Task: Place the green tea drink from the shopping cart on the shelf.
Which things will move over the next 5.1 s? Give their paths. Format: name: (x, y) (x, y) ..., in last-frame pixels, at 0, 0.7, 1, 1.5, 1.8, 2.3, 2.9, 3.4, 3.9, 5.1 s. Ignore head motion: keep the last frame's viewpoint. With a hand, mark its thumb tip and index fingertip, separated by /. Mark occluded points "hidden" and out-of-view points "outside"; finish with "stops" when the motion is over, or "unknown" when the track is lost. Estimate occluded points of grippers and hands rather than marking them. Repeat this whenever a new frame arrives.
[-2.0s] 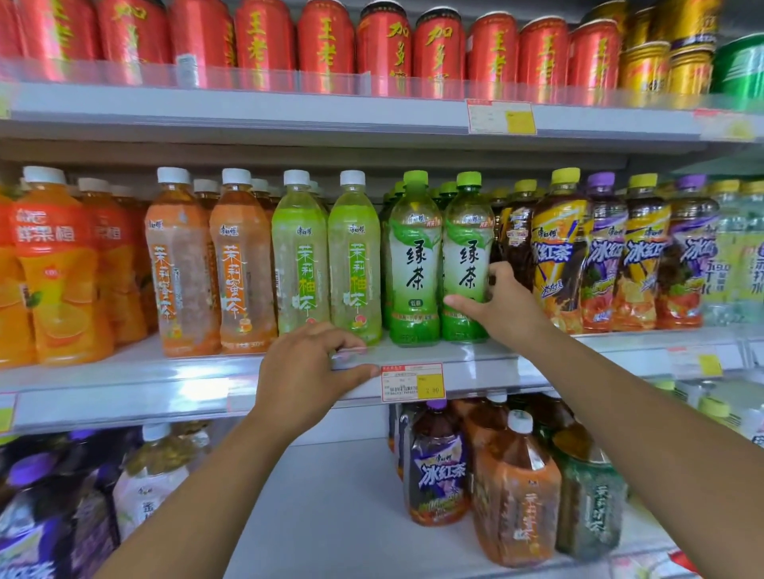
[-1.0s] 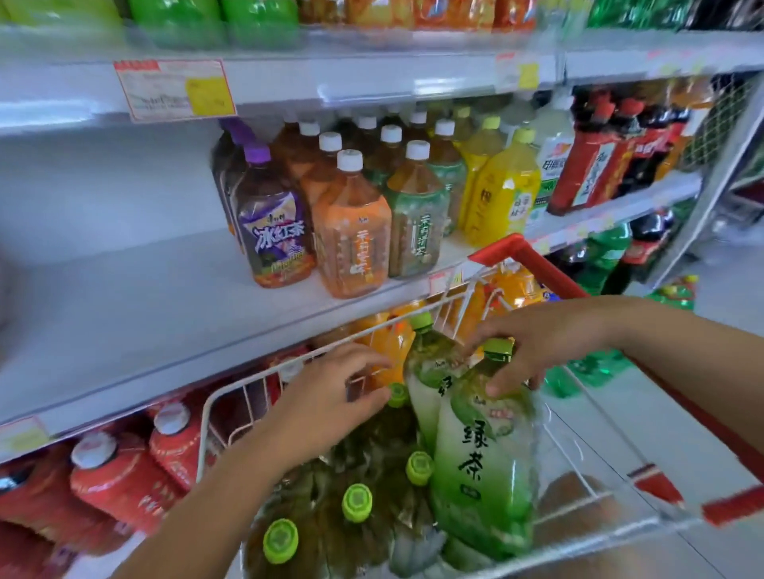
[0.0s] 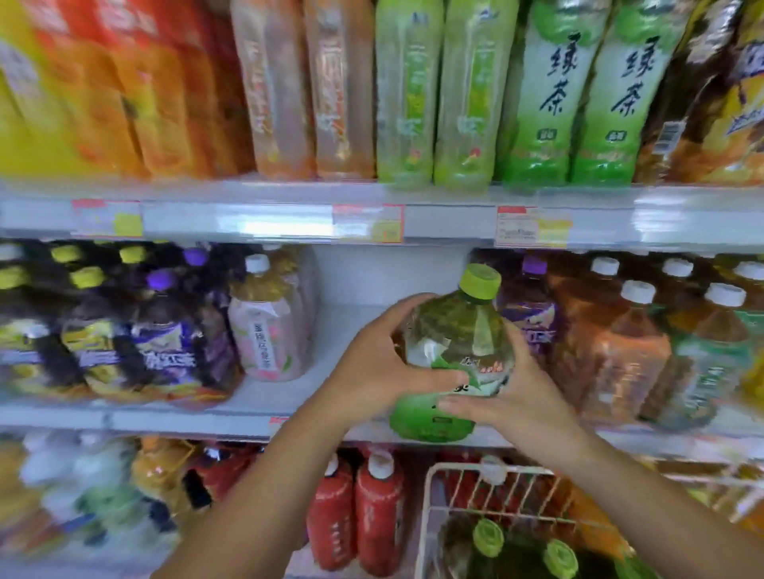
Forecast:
large green tea bottle: (454, 358) (342, 291) (339, 275) stops
large green tea bottle: outside outside outside outside outside outside (716, 536) (404, 356) (379, 303) (382, 277)
left hand: (463, 379)/(444, 304) (304, 404)/(297, 405) (303, 403)/(293, 407) (305, 404)/(293, 408) (323, 407)/(322, 383) (575, 536)/(587, 508) outside/(619, 463) (402, 400)/(394, 320) (303, 413)/(296, 400) (363, 443)/(364, 416)
right hand: (442, 412)/(471, 320) (336, 313)/(368, 285) (329, 295)/(361, 269) (333, 295)/(369, 270) (413, 352)/(408, 338) (687, 528)/(678, 475) (664, 538)/(667, 429) (412, 404)/(429, 318) (383, 319)/(392, 295) (490, 461)/(480, 448)

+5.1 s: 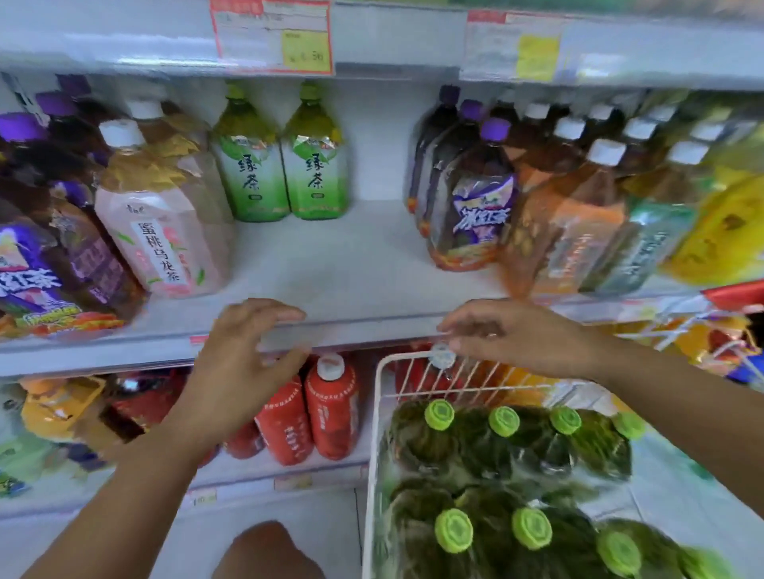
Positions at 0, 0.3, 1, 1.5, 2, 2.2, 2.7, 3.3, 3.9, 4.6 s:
large green tea bottle: (423, 444) (430, 454) (420, 332) (349, 207) (359, 201) (367, 188) (377, 164) (377, 161) stops
large green tea bottle: (486, 448) (486, 448) (486, 448) (486, 448) (486, 448) (486, 448) (486, 448) (486, 448) (486, 448) (471, 389)
left hand: (309, 350)/(306, 321) (403, 407)/(402, 373) (402, 375)/(401, 285) (319, 276)/(295, 224) (247, 328)/(238, 327) (247, 324)/(237, 328) (242, 320)/(237, 325) (244, 322)/(237, 326) (434, 398)/(445, 374) (470, 438)/(468, 328)
right hand: (449, 349)/(438, 338) (411, 438)/(421, 395) (420, 270)/(405, 203) (341, 215)/(353, 158) (344, 255)/(388, 209) (352, 235)/(393, 202) (366, 206)/(403, 182) (357, 197)/(400, 197) (482, 394)/(498, 397) (476, 346)/(469, 325)

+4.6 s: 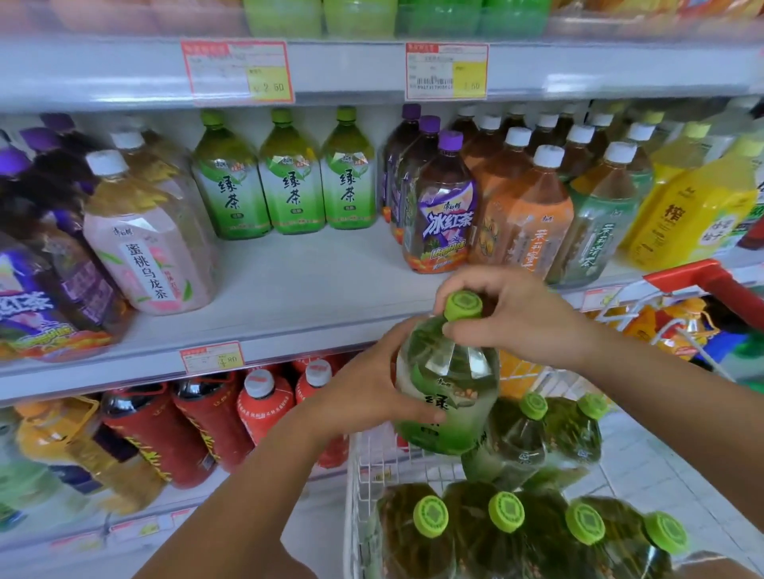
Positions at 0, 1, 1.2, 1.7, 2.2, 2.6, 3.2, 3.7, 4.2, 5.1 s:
large green tea bottle: (448, 380) (249, 219) (236, 206) (233, 201) stops
large green tea bottle: (510, 439) (510, 439) (510, 439) (510, 439) (510, 439) (500, 437) (396, 311) (302, 231) (296, 199) (300, 195)
left hand: (444, 420)/(437, 321) (206, 343)/(194, 336) (207, 342)/(193, 341) (206, 341)/(192, 341) (375, 390)/(385, 370) (442, 414)/(446, 388) (409, 360)/(392, 280) (254, 293)/(225, 242) (244, 334)/(235, 330) (419, 362)/(424, 347)
right hand: (441, 334)/(432, 315) (250, 253)/(281, 210) (231, 241)/(263, 203) (239, 226)/(272, 199) (498, 343)/(492, 340) (496, 408)/(513, 394) (414, 310)/(404, 189) (307, 269)/(328, 199) (299, 224)/(332, 196) (560, 370)/(564, 363)

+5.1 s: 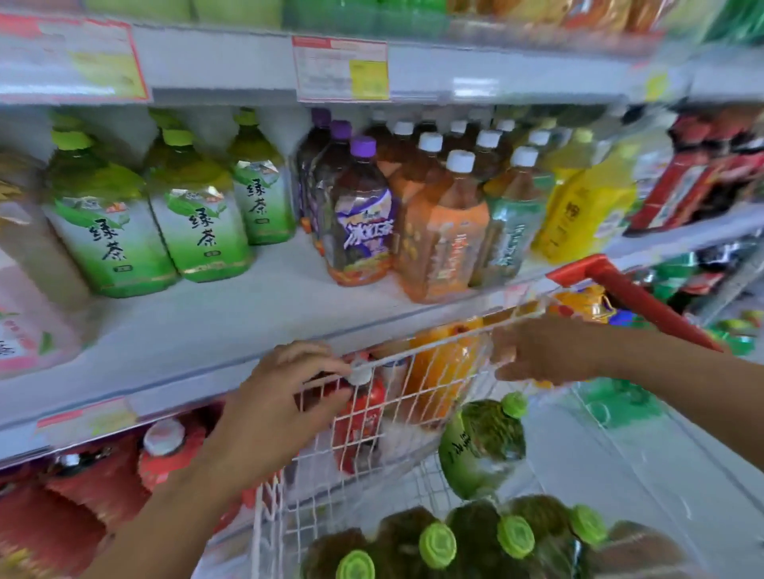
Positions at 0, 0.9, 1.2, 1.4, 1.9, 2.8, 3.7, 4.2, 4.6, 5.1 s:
large green tea bottle: (482, 445) (376, 343) (254, 248) (253, 249) (273, 235) (273, 209) (274, 198) stops
large green tea bottle: (340, 561) (340, 561) (340, 561) (340, 561) (340, 561) (340, 561) (340, 561) (315, 552) (245, 351) (128, 271)
left hand: (348, 392)/(354, 372) (391, 388)/(363, 287) (287, 292)/(247, 220) (281, 280)/(243, 222) (128, 395)/(117, 384) (122, 393)/(105, 400) (269, 461)/(269, 411) (263, 479)/(281, 405) (240, 385)/(204, 277) (118, 311)/(49, 256)
right hand: (493, 374)/(496, 365) (364, 283)/(359, 228) (276, 319)/(296, 216) (261, 293)/(287, 218) (288, 268)/(317, 257) (274, 283)/(279, 235) (319, 528)/(323, 516) (305, 506)/(295, 489) (210, 296)/(212, 208) (105, 301)/(159, 241)

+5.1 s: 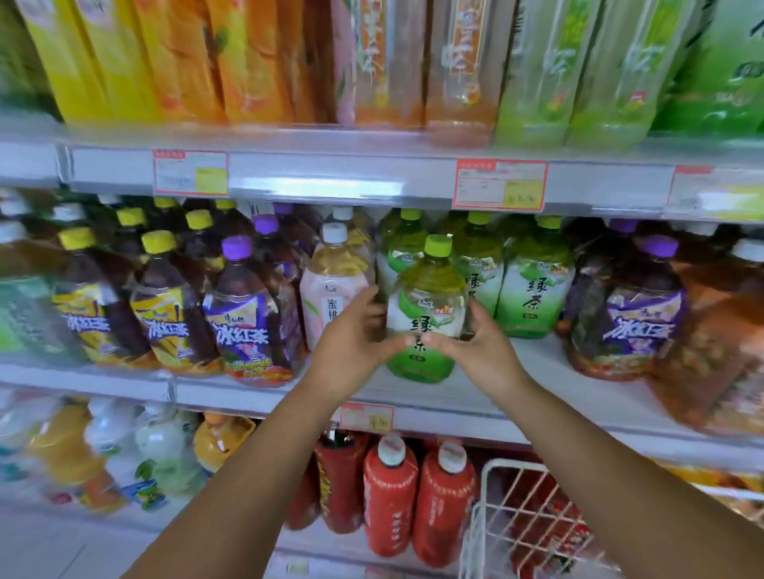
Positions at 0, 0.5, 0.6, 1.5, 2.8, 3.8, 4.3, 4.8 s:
large green tea bottle: (426, 314) (408, 294) stops
large green tea bottle: hidden hidden hidden outside (481, 303) (486, 298) stops
large green tea bottle: outside outside outside outside hidden outside outside (620, 388)
left hand: (422, 345)/(383, 291) (382, 397)/(368, 398) (382, 399)/(368, 399) outside/(632, 543) (414, 414)/(400, 404) outside outside/(692, 575) (602, 438)/(582, 329)
right hand: (416, 335)/(444, 295) (401, 317)/(425, 294) (408, 323)/(433, 291) outside (474, 314)/(514, 278) outside outside (601, 444)/(661, 340)

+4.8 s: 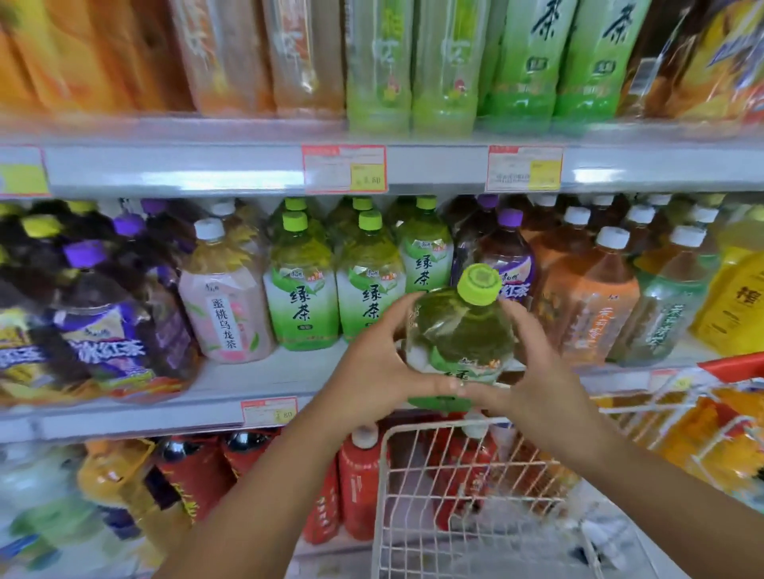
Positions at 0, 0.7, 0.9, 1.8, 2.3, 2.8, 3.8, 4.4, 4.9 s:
large green tea bottle: (461, 340) (438, 292) (439, 290) (436, 281) stops
large green tea bottle: outside outside outside outside outside outside (286, 320) (290, 318) (293, 313)
left hand: (461, 386)/(440, 295) (346, 392)/(333, 377) (339, 395)/(334, 390) (356, 394)/(345, 362) (595, 576)/(597, 531) outside/(594, 499) (271, 411)/(261, 384) (277, 399)/(265, 385) (280, 400)/(246, 366)
right hand: (453, 391)/(490, 295) (441, 315)/(471, 281) (443, 312)/(473, 297) (462, 352)/(457, 322) outside outside/(605, 537) (294, 359)/(309, 270) (290, 352)/(325, 280) (311, 353)/(330, 288)

